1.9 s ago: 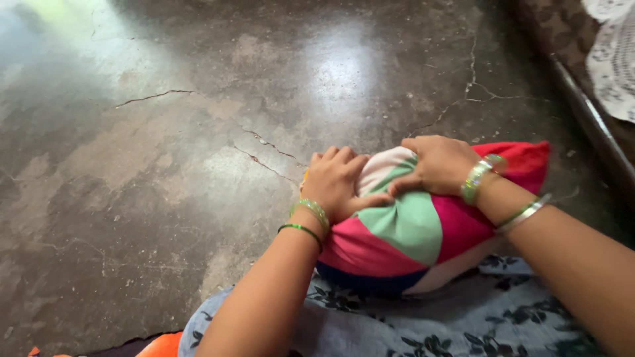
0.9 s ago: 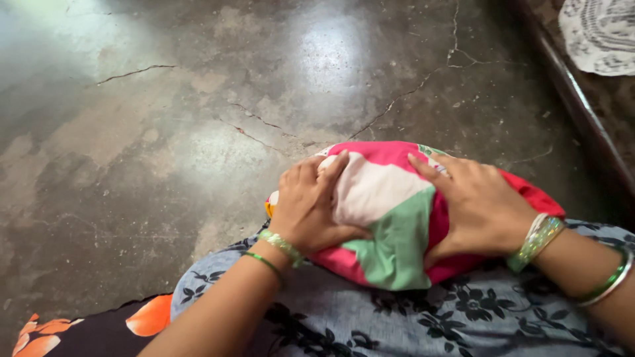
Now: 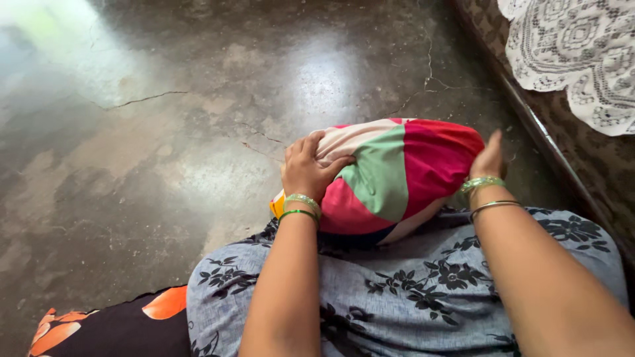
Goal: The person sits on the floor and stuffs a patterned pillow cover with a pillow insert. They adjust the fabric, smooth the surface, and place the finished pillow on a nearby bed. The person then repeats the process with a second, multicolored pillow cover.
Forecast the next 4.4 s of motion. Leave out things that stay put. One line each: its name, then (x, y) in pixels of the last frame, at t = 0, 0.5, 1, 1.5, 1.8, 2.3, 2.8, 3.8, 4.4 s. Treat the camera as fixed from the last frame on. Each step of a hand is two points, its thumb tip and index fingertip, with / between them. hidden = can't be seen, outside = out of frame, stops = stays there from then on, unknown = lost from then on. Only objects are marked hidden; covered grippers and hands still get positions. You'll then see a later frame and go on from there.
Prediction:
multicolored patchwork pillow: (385, 180) (384, 174) (396, 159) (413, 176) (375, 193) (358, 204) (337, 187) (363, 226) (358, 198)
left hand: (353, 161)/(323, 136) (316, 155)/(290, 154) (319, 183)/(327, 164) (280, 146)/(279, 137) (307, 160)/(297, 150) (369, 208)/(341, 159) (329, 149)/(316, 152) (381, 291)/(361, 196) (357, 190)/(346, 159)
right hand: (475, 116)/(465, 125) (451, 112)/(434, 116) (446, 91)/(439, 79) (367, 158)/(361, 113) (325, 208)/(317, 174) (382, 186)/(382, 165) (321, 135)/(330, 124) (399, 307)/(374, 194) (357, 203)/(370, 154)

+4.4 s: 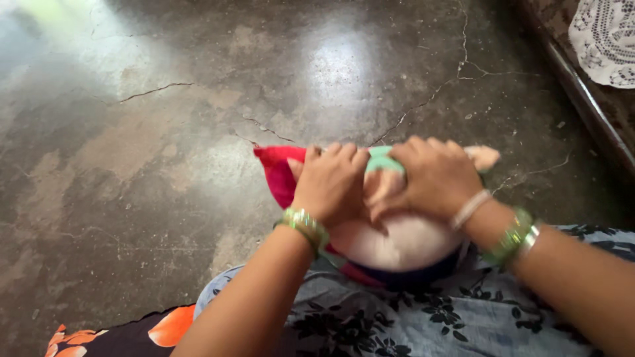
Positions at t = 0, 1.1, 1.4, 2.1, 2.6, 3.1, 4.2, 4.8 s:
multicolored patchwork pillow: (377, 210) (375, 252) (369, 219) (366, 225) (361, 251) (367, 201) (361, 214) (356, 206)
left hand: (376, 200)/(363, 164) (436, 222)/(396, 214) (412, 154)/(386, 165) (416, 183)/(382, 170) (412, 234)/(383, 196) (385, 119)/(363, 120) (397, 165)/(384, 156) (396, 158)/(381, 151)
right hand: (375, 217)/(392, 156) (423, 236)/(420, 231) (410, 186)/(403, 176) (407, 195)/(407, 145) (414, 243)/(402, 204) (391, 121)/(390, 95) (394, 164)/(395, 156) (386, 158)/(392, 145)

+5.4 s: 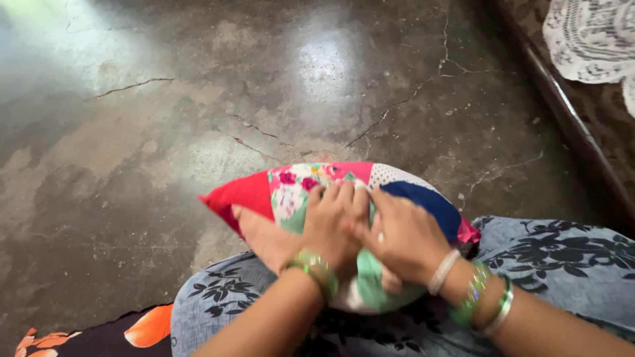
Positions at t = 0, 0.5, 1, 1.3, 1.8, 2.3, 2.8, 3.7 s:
multicolored patchwork pillow: (339, 228) (337, 197) (326, 224) (334, 216) (349, 229) (395, 257) (354, 196) (360, 245)
left hand: (373, 216)/(361, 196) (362, 145)/(351, 143) (244, 181)/(237, 181) (232, 157)/(240, 160) (264, 158)/(266, 172) (422, 256)/(403, 268) (338, 109)/(331, 121) (346, 225)/(330, 233)
right hand: (350, 228)/(370, 193) (367, 143)/(366, 135) (406, 207)/(408, 182) (385, 236)/(386, 185) (423, 170)/(412, 163) (416, 246)/(381, 194) (351, 117)/(348, 120) (362, 187)/(353, 167)

